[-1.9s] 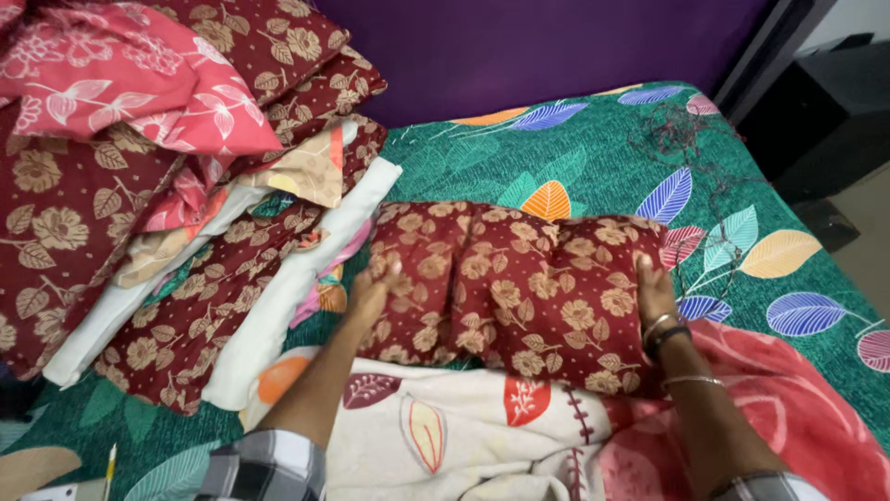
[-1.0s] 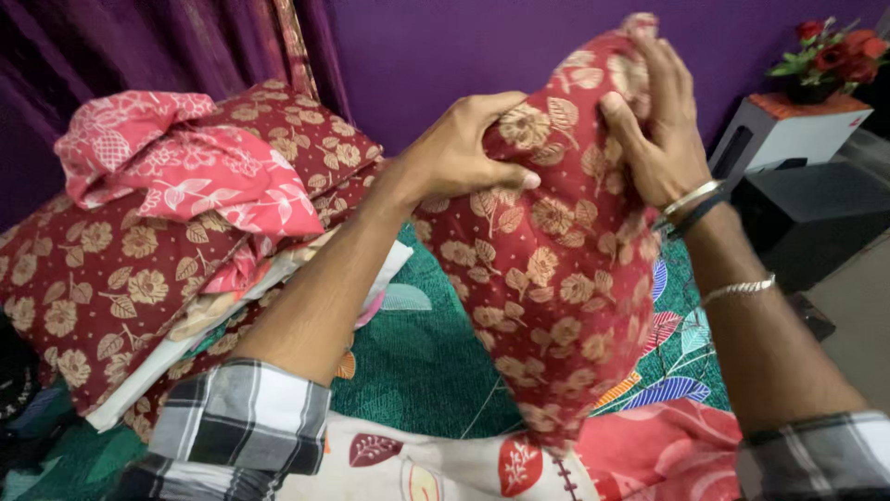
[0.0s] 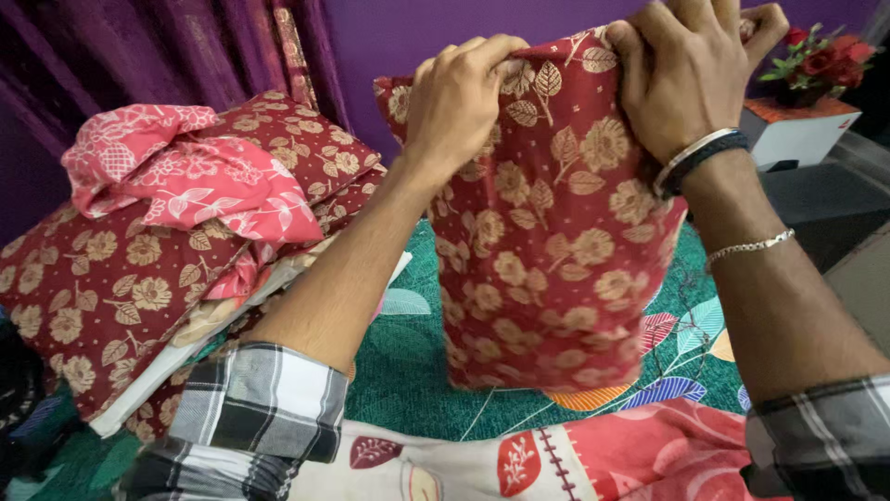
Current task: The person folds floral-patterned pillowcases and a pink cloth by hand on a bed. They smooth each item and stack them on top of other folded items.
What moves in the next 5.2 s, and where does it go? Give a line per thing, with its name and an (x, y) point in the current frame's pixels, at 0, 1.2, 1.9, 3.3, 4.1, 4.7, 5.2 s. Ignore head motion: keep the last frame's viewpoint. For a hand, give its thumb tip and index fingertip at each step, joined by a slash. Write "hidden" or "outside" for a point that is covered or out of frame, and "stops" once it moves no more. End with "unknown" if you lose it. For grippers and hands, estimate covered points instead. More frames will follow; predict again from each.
maroon floral pillow: (549, 223) (513, 271) (504, 299) (503, 297) (521, 261) (518, 300) (507, 312)
left hand: (505, 68)/(520, 58) (484, 157)/(490, 167) (487, 211)/(488, 221) (482, 244)/(497, 223) (505, 205)/(421, 98) (464, 252)/(462, 245) (481, 281)/(466, 285)
right hand: (641, 50)/(644, 47) (578, 133)/(588, 155) (507, 255)/(532, 188) (499, 214)/(508, 221) (580, 101)/(586, 150) (518, 203)/(519, 179) (536, 175)/(496, 176)

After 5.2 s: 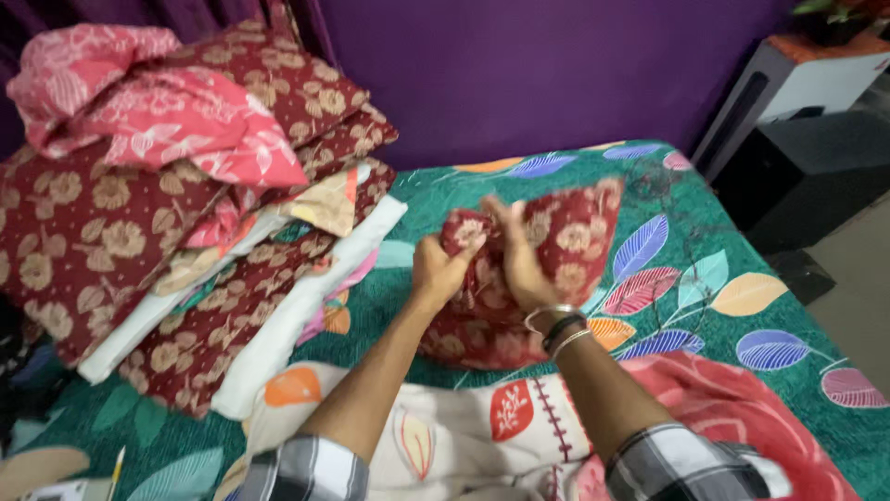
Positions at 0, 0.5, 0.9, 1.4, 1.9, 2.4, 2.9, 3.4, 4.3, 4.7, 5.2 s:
maroon floral pillow: (508, 278) (504, 285) (492, 292) (501, 275) (500, 248) (551, 195) (561, 304) (560, 298) (562, 305) (571, 351) (554, 303)
left hand: (481, 243)/(464, 247) (460, 251)/(452, 250) (476, 258)/(457, 249) (460, 258)/(447, 245) (411, 189)/(420, 184) (332, 201)/(310, 189) (447, 289)/(424, 277) (441, 282)/(422, 276) (429, 295)/(414, 290) (401, 281)/(408, 318) (426, 295)/(431, 291)
right hand: (548, 127)/(501, 127) (548, 170)/(511, 167) (583, 132)/(535, 100) (495, 216)/(454, 211) (595, 214)/(569, 204) (507, 128)/(551, 170) (604, 108)/(570, 66) (569, 144)/(530, 114) (629, 193)/(604, 186) (648, 264)/(675, 271) (686, 239)/(703, 257)

